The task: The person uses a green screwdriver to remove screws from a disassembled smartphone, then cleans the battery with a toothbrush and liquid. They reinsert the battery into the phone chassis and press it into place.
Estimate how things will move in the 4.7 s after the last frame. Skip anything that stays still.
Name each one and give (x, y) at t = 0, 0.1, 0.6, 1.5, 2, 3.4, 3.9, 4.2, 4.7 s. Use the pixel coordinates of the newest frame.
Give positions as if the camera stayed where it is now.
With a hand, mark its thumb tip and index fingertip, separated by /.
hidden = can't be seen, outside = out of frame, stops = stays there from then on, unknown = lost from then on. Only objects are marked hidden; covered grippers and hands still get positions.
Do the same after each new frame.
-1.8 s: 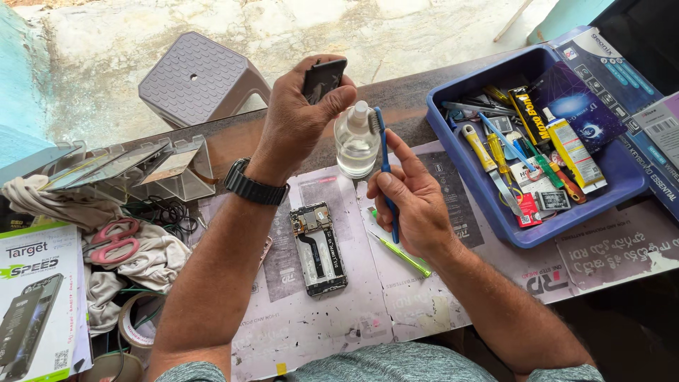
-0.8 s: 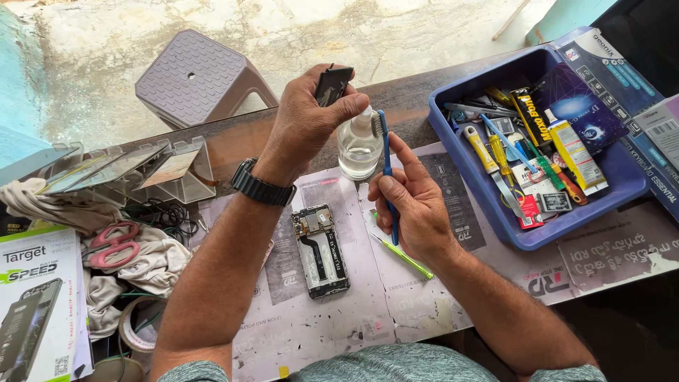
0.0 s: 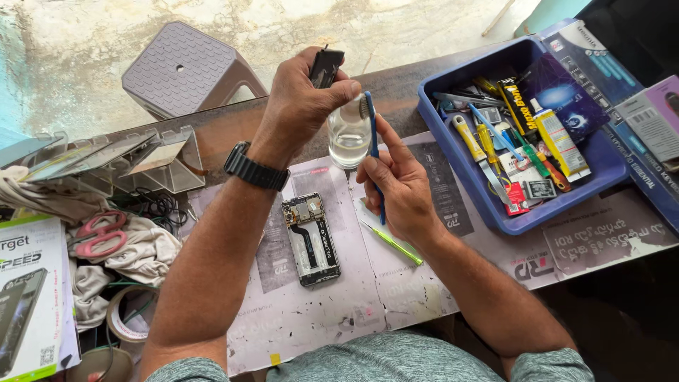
black phone battery: (326, 69) (324, 71) (286, 75) (291, 262) (289, 261) (293, 260) (294, 262) (290, 265) (293, 277)
blue toothbrush: (375, 154) (375, 155) (373, 165) (336, 240) (323, 227) (321, 231) (325, 232) (327, 237) (335, 244)
left hand: (358, 89)/(345, 82) (360, 89)/(345, 80) (311, 75)/(305, 56) (297, 257)/(306, 231) (291, 252)/(301, 229) (297, 253)/(307, 230) (298, 255)/(311, 233) (292, 261)/(307, 236) (296, 273)/(311, 250)
right hand: (370, 163)/(375, 118) (369, 163)/(374, 117) (377, 166)/(371, 124) (345, 258)/(318, 233) (333, 239)/(303, 222) (336, 236)/(299, 230) (338, 235)/(299, 230) (339, 240)/(305, 234) (348, 249)/(308, 241)

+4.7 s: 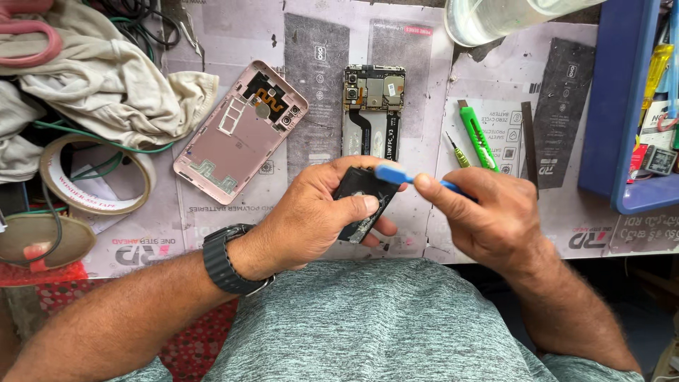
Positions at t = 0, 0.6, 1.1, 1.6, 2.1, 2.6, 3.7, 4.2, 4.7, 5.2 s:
black phone battery: (363, 204) (376, 193) (375, 189) (380, 192) (373, 186) stops
blue toothbrush: (443, 186) (464, 164) (455, 177) (457, 170) (459, 174) (441, 168) (452, 168) (447, 171) (439, 165) (450, 165)
left hand: (373, 203)/(396, 172) (388, 191)/(411, 156) (387, 188)/(412, 152) (393, 189)/(417, 160) (382, 183)/(386, 154) (382, 185)/(387, 157) (383, 182)/(387, 152) (383, 185)/(388, 159) (384, 184)/(390, 161) (381, 183)/(388, 152)
right hand: (444, 188)/(414, 174) (458, 172)/(435, 151) (454, 183)/(427, 164) (457, 171)/(434, 155) (459, 180)/(437, 162) (448, 177)/(417, 155) (451, 176)/(429, 154) (448, 175)/(417, 155) (443, 171)/(415, 155) (450, 169)/(424, 150)

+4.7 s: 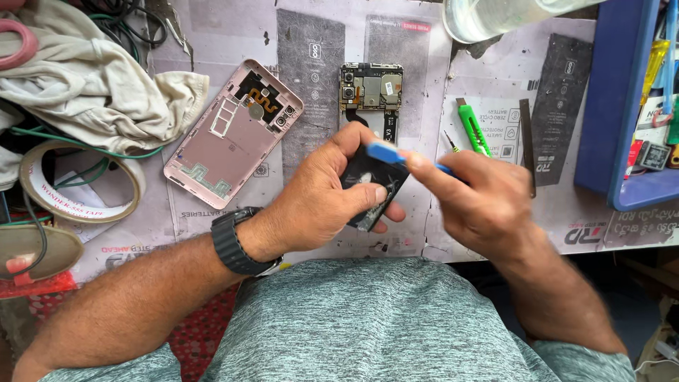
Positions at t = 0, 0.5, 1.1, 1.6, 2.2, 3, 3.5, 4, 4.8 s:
blue toothbrush: (437, 168) (448, 168) (442, 169) (461, 155) (443, 177) (448, 181) (450, 172) (439, 164) (441, 165)
right hand: (441, 174)/(413, 158) (448, 171)/(422, 153) (444, 176)/(415, 156) (451, 158)/(432, 141) (446, 179)/(418, 157) (449, 189)/(422, 165) (449, 175)/(421, 156) (445, 171)/(411, 150) (446, 169)/(416, 148)

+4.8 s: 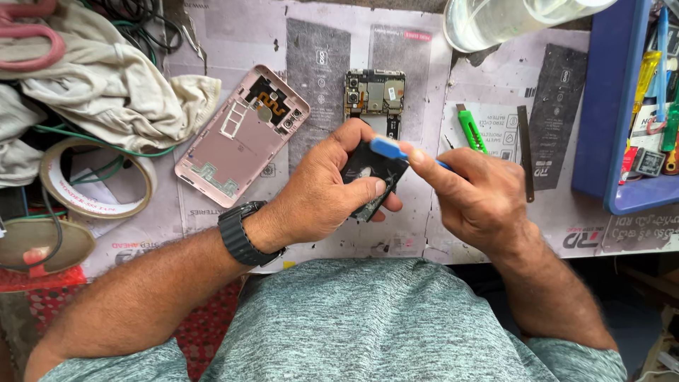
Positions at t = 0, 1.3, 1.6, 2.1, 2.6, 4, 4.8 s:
black phone battery: (371, 180) (372, 181) (363, 177) (376, 175) (402, 203) (384, 204) (399, 221)
blue toothbrush: (438, 164) (439, 161) (523, 139) (509, 148) stops
opened smartphone chassis: (375, 121) (375, 121) (375, 121) (375, 121) (375, 121) (375, 121) (366, 145)
left hand: (380, 182)/(384, 159) (381, 182)/(382, 157) (374, 180)/(374, 143) (372, 157)/(386, 148) (404, 211)/(413, 164) (352, 165)/(343, 129) (368, 162)/(350, 160)
right hand: (443, 169)/(414, 149) (443, 170)/(414, 149) (531, 150)/(542, 118) (424, 214)/(429, 169) (410, 232)/(392, 195) (394, 194)/(392, 139) (416, 203)/(403, 192)

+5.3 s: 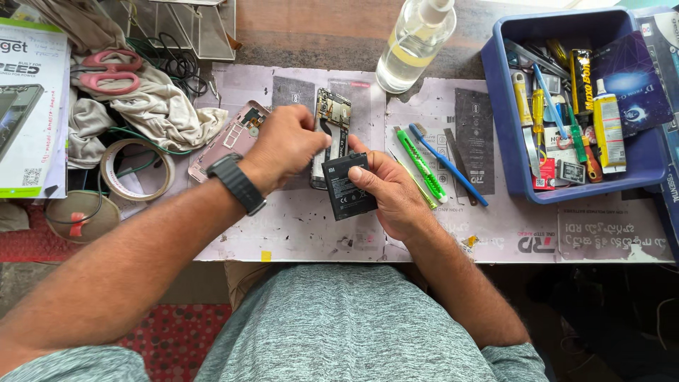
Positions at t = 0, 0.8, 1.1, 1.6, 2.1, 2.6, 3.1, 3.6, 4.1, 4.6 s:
black phone battery: (350, 186) (355, 130) (328, 131) (325, 133) (329, 129) (323, 135) (324, 136) (323, 141) (322, 134) (322, 132)
opened smartphone chassis: (330, 138) (326, 133) (330, 121) (331, 117) (330, 112) (326, 114) (327, 118) (327, 120) (325, 121) (323, 113)
left hand: (327, 140)/(317, 140) (304, 124)/(321, 113) (301, 113)/(325, 103) (296, 104)/(330, 105) (300, 109)/(327, 109) (294, 104)/(326, 105) (300, 111)/(330, 112) (298, 111)/(330, 112) (297, 111)/(326, 113) (290, 101)/(321, 107)
right hand: (357, 172)/(348, 167) (370, 132)/(377, 118) (345, 131)/(351, 112) (339, 135)/(347, 112) (344, 126)/(353, 109) (339, 134)/(350, 115) (340, 138)/(350, 118) (342, 140)/(351, 127) (336, 142)/(345, 109) (334, 147)/(346, 105)

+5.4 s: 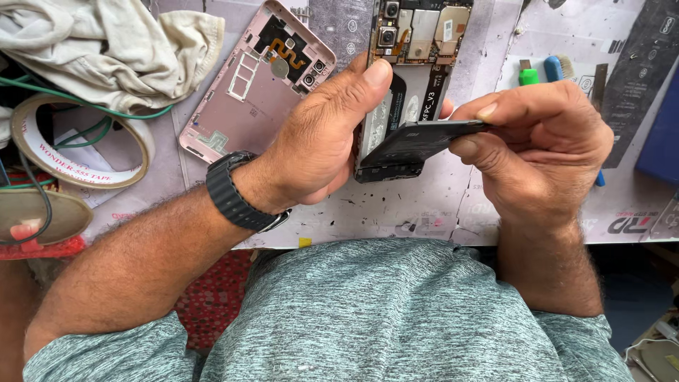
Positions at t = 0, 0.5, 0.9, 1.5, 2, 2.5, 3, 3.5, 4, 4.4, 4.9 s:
black phone battery: (419, 142) (409, 182) (393, 196) (403, 211) (398, 231) (408, 255) (393, 238) (393, 230) (393, 230) (409, 234) (442, 139)
opened smartphone chassis: (408, 85) (406, 79) (406, 66) (425, 63) (434, 73) (407, 67) (396, 62) (406, 60) (422, 68) (414, 71) (423, 67)
left hand: (380, 64)/(429, 63) (363, 52)/(422, 58) (356, 54)/(419, 56) (370, 98)/(429, 66) (372, 102)/(437, 83) (337, 73)/(417, 53) (337, 74)/(409, 40) (340, 61)/(422, 56) (409, 170)/(428, 71) (393, 117)/(427, 60) (393, 83)/(434, 60)
right hand: (467, 141)/(493, 119) (470, 198)/(467, 191) (437, 234)/(450, 221) (438, 265)/(429, 210) (435, 281)/(428, 226) (439, 260)/(447, 249) (420, 250)/(426, 245) (415, 244)/(425, 238) (418, 246)/(426, 239) (441, 266)/(445, 241) (479, 145)/(523, 106)

